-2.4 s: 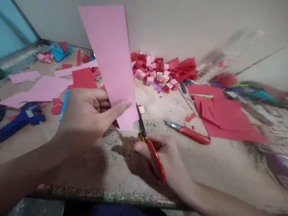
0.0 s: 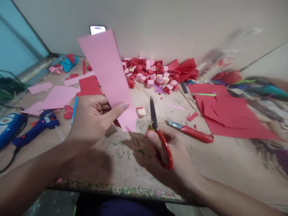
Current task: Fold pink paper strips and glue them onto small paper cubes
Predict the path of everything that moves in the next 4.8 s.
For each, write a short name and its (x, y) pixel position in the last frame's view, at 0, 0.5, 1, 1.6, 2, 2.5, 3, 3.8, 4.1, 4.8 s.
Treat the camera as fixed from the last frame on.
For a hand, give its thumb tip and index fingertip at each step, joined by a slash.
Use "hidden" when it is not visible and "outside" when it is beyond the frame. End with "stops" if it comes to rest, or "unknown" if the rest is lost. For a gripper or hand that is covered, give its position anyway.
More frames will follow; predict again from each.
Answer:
long pink paper strip: (111, 78) (112, 99) (137, 141) (185, 122) (155, 124) (150, 125) (152, 133) (153, 136) (151, 131) (147, 134)
scissors with red and yellow handles: (157, 131) (176, 102) (170, 104) (164, 108) stops
small pink paper square: (130, 127) (130, 127) (130, 127) (119, 122) (89, 117) stops
left hand: (128, 104)/(127, 108) (125, 112)/(119, 117) (136, 156)/(122, 162) (116, 147)/(120, 134) (130, 141)/(128, 120) (139, 136)/(136, 132) (136, 138)/(140, 131) (143, 143)/(140, 139) (139, 136)/(136, 142) (138, 137)/(136, 141)
right hand: (142, 126)/(156, 149) (179, 109)/(182, 112) unknown

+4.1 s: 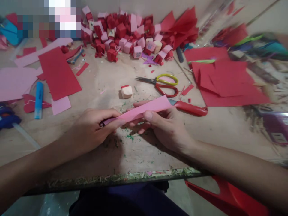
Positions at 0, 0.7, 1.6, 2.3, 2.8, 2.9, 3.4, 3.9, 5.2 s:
long pink paper strip: (139, 112) (133, 115) (136, 109) (141, 113) (140, 115) (140, 115) (139, 114) (138, 113) (143, 104)
left hand: (126, 119)/(124, 126) (124, 121)/(123, 125) (118, 113)/(109, 129) (123, 120)/(119, 132) (123, 119)/(116, 131) (123, 118)/(116, 131) (124, 119)/(115, 134) (123, 119)/(112, 135) (124, 117)/(115, 131)
right hand: (140, 109)/(134, 107) (145, 102)/(135, 109) (152, 94)/(143, 103) (138, 108)/(133, 116) (140, 107)/(134, 120) (142, 106)/(134, 119) (146, 103)/(141, 118) (160, 92)/(137, 109) unknown

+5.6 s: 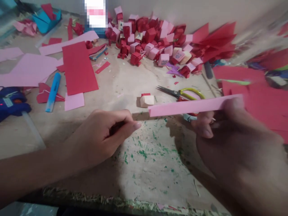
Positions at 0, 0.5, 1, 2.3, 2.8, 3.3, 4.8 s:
long pink paper strip: (196, 106) (163, 136) (157, 122) (153, 130) (155, 129) (163, 121) (157, 122)
left hand: (138, 123)/(126, 138) (145, 148)/(143, 148) (138, 136)/(131, 146) (139, 121)/(143, 125) (140, 127)/(143, 110) (137, 124)/(139, 120) (137, 119)/(136, 119)
right hand: (217, 99)/(224, 116) (184, 122)/(179, 146) (206, 103)/(186, 112) (171, 131)/(167, 130) (164, 124)/(165, 139) (172, 121)/(174, 137) (159, 142)/(156, 124)

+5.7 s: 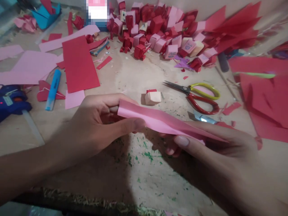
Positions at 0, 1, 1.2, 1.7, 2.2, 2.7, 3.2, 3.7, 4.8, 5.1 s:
long pink paper strip: (166, 123) (175, 118) (180, 125) (169, 139) (163, 140) (162, 138) (159, 131) (164, 129) (158, 127) (160, 124)
left hand: (146, 122)/(150, 116) (137, 115)/(141, 115) (137, 121)/(141, 119) (145, 140)/(150, 134) (143, 140)/(142, 139) (146, 134)/(132, 144) (143, 130)/(120, 145) (146, 137)/(127, 147) (141, 132)/(125, 143) (144, 130)/(125, 143)
right hand: (169, 139)/(162, 127) (185, 143)/(174, 133) (196, 140)/(182, 143) (194, 151)/(169, 143) (176, 151)/(155, 145) (201, 144)/(172, 148) (187, 128)/(164, 143) (180, 135)/(167, 140) (190, 120)/(182, 136) (192, 117)/(185, 137)

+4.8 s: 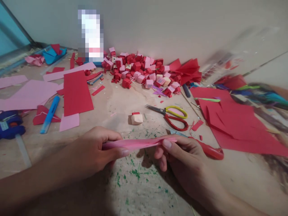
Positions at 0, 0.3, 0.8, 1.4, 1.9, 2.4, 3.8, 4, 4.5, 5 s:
long pink paper strip: (140, 143) (140, 141) (144, 138) (155, 146) (154, 142) (150, 139) (151, 137) (151, 137) (145, 131) (143, 136)
left hand: (126, 148)/(113, 160) (129, 147)/(113, 161) (128, 142)/(116, 157) (136, 151)/(131, 164) (131, 148)/(120, 164) (129, 146)/(118, 163) (132, 149)/(120, 166) (133, 149)/(120, 167) (123, 133)/(119, 145) (125, 132)/(127, 140)
right hand: (159, 137)/(156, 150) (160, 135)/(158, 151) (164, 135)/(159, 144) (149, 148)/(142, 156) (155, 143)/(147, 155) (166, 134)/(158, 146) (168, 132)/(162, 146) (172, 131)/(166, 144) (169, 130)/(165, 139) (156, 136)/(159, 156)

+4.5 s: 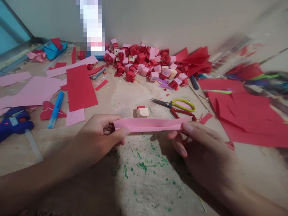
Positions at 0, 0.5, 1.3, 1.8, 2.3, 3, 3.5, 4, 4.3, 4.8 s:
long pink paper strip: (152, 125) (150, 131) (146, 131) (143, 134) (146, 141) (143, 151) (143, 148) (147, 149) (147, 151) (143, 148)
left hand: (130, 127)/(125, 139) (131, 127)/(133, 135) (133, 123)/(139, 122) (133, 119)/(131, 135) (134, 134)/(138, 130) (136, 142)/(136, 144) (137, 137)/(134, 142) (136, 143)/(134, 150) (137, 145)/(136, 145) (133, 144)/(132, 144)
right hand: (178, 123)/(174, 133) (164, 130)/(168, 150) (161, 131)/(159, 128) (161, 134)/(158, 131) (154, 141)/(148, 135) (149, 150)/(141, 139) (152, 145)/(144, 139) (155, 148)/(145, 142) (158, 145)/(152, 154) (156, 148)/(147, 145)

